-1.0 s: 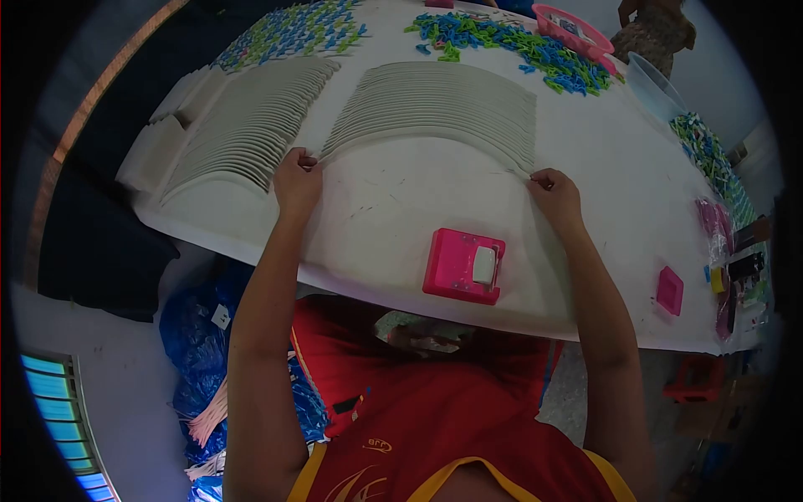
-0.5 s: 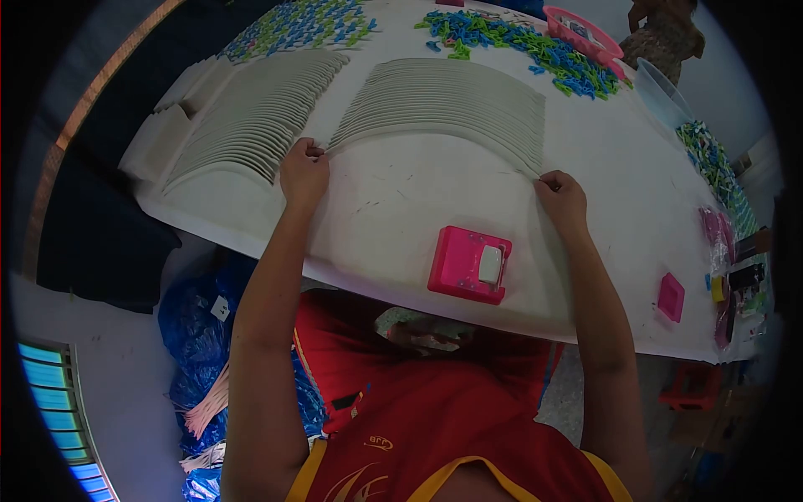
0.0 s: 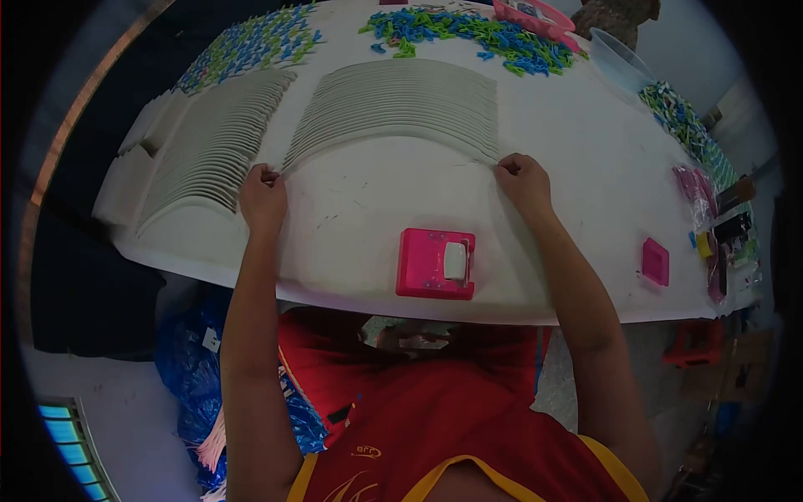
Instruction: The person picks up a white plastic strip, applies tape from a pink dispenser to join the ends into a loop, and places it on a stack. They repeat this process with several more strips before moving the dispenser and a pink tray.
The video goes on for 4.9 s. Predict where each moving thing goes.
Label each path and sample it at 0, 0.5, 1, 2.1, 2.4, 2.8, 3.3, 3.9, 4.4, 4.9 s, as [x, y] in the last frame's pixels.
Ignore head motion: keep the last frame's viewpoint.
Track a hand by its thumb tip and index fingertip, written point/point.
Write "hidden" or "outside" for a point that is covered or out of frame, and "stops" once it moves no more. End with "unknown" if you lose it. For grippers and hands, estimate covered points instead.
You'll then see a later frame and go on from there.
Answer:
pink square tray-like lid: [655, 261] [655, 261] [655, 261] [655, 261] [655, 261] [655, 261] [655, 261] [657, 262] [617, 248] [584, 268]
left hand: [277, 177]/[269, 168] [277, 177]/[269, 169] [276, 178]/[268, 169] [439, 179]/[445, 161] [447, 176]/[453, 154] [448, 175]/[454, 152] [406, 179]/[403, 171] [417, 301]/[400, 231] stops
right hand: [499, 170]/[502, 168] [502, 168]/[505, 167] [503, 171]/[506, 167] [506, 176]/[508, 175] [505, 174]/[508, 174] [504, 173]/[509, 172] [549, 160]/[548, 170] [640, 254]/[648, 250] [639, 259]/[652, 234] [578, 291]/[605, 247]

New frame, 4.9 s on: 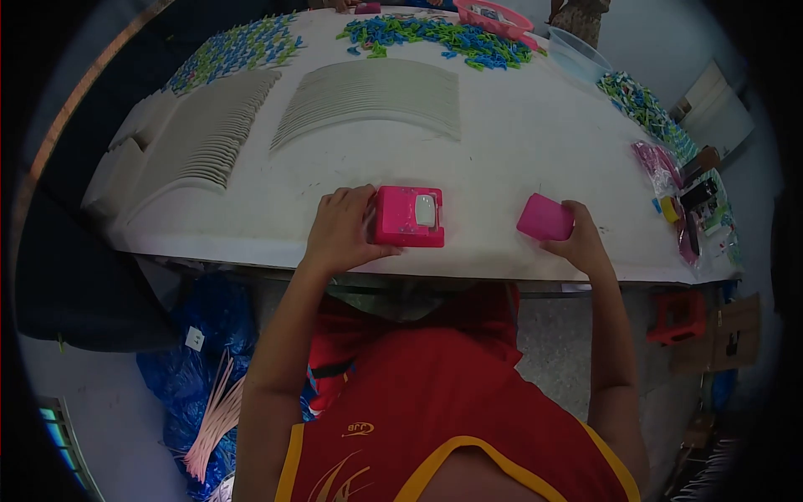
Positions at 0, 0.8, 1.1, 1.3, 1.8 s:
pink dispenser with white roller: [408, 217] [398, 208] [410, 209] [405, 219] [428, 195]
pink square tray-like lid: [546, 218] [402, 203] [414, 203] [406, 213] [430, 192]
left hand: [395, 252]/[371, 188] [391, 244]/[374, 185] [386, 229]/[373, 185] [374, 223]/[358, 189] [483, 194]/[468, 162]
right hand: [543, 240]/[564, 200] [420, 245]/[408, 188] [467, 232]/[467, 184] [600, 249]/[607, 233] [692, 247]/[699, 250]

